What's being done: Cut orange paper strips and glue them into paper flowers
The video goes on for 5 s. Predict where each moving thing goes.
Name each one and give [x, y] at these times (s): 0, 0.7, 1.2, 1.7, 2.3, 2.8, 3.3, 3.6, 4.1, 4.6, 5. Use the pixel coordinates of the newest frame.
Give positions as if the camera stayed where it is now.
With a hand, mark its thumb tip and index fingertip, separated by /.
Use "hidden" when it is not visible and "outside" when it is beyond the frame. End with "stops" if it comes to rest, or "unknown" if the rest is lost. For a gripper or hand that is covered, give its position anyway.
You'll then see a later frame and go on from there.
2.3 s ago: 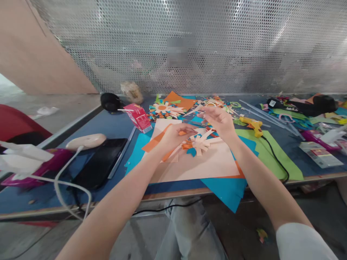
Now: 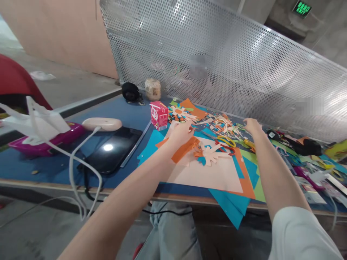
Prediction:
orange paper sheet: [184, 149] [184, 149] [184, 149] [184, 149] [184, 149] [184, 149] [186, 147] [187, 146] [189, 140] [192, 131] [192, 119]
cream paper flower with blue center: [208, 155] [208, 155] [208, 155] [207, 148] [219, 136] [223, 134] [218, 134] [207, 165] stops
red and yellow scissors: [226, 144] [226, 144] [226, 144] [226, 144] [226, 144] [226, 144] [226, 144] [226, 144] [223, 142] [226, 138] [232, 138]
left hand: [194, 129]/[194, 126] [191, 127]/[191, 128] [186, 135]/[190, 128] [184, 134]/[179, 126] [178, 128]/[183, 117] [184, 126]/[182, 117] unknown
right hand: [243, 126]/[243, 124] [245, 119]/[245, 117] [219, 149]/[214, 146] [214, 155]/[210, 156] [227, 138]/[226, 140] [232, 136]/[230, 138] [231, 143]/[226, 144] [222, 144]/[219, 144] [225, 147]/[226, 141] [233, 141]/[228, 134] [231, 141]/[233, 133]

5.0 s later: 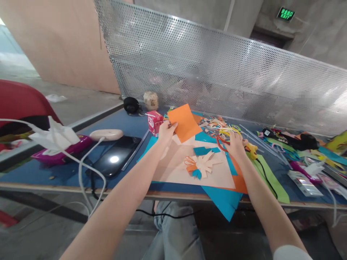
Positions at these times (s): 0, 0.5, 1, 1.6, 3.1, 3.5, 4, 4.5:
orange paper sheet: [184, 123] [185, 123] [184, 121] [187, 123] [193, 142] stops
red and yellow scissors: [223, 138] [237, 129] [238, 108] [242, 103] [230, 110] [264, 102] [266, 105] [256, 107]
left hand: [178, 124]/[178, 121] [179, 125]/[178, 123] [178, 124]/[178, 122] [181, 124]/[181, 123] [215, 125]/[217, 121] [214, 115]/[216, 116] unknown
right hand: [225, 141]/[226, 133] [239, 128]/[228, 134] [237, 102]/[234, 120] [243, 96]/[232, 109] [237, 106]/[218, 118] [274, 97]/[243, 108] [255, 98]/[237, 111] [236, 101]/[229, 116]

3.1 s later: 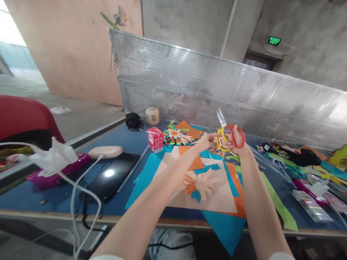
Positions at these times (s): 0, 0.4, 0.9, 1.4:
red and yellow scissors: [228, 133] [258, 127] [247, 129] [235, 130]
left hand: [214, 141]/[216, 137] [213, 131]/[215, 132] unknown
right hand: [235, 124]/[216, 135] [269, 117]/[241, 126] [251, 118]/[235, 129] [234, 120]/[227, 133]

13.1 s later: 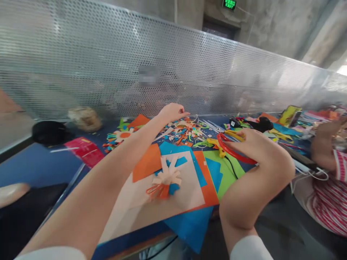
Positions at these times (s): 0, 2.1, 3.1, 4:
orange paper sheet: [147, 162] [147, 162] [145, 157] [143, 150]
red and yellow scissors: [228, 142] [184, 139] [183, 141] hidden
left hand: [184, 115]/[183, 113] [122, 182]/[128, 167] [148, 170]/[148, 162] [134, 144]/[135, 132]
right hand: [222, 139]/[235, 144] [179, 139]/[186, 140] [179, 141]/[186, 141] unknown

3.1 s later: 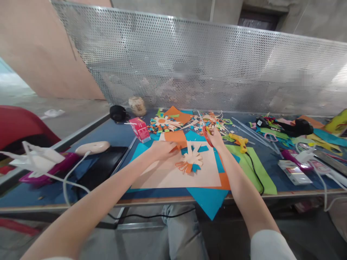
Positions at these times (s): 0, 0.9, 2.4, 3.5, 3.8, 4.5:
orange paper sheet: [176, 140] [177, 132] [158, 115] stops
red and yellow scissors: [207, 132] hidden [197, 140] hidden hidden [198, 141]
left hand: [177, 150]/[177, 145] [171, 127]/[172, 119] [162, 122]/[156, 115] [164, 122]/[159, 113] stops

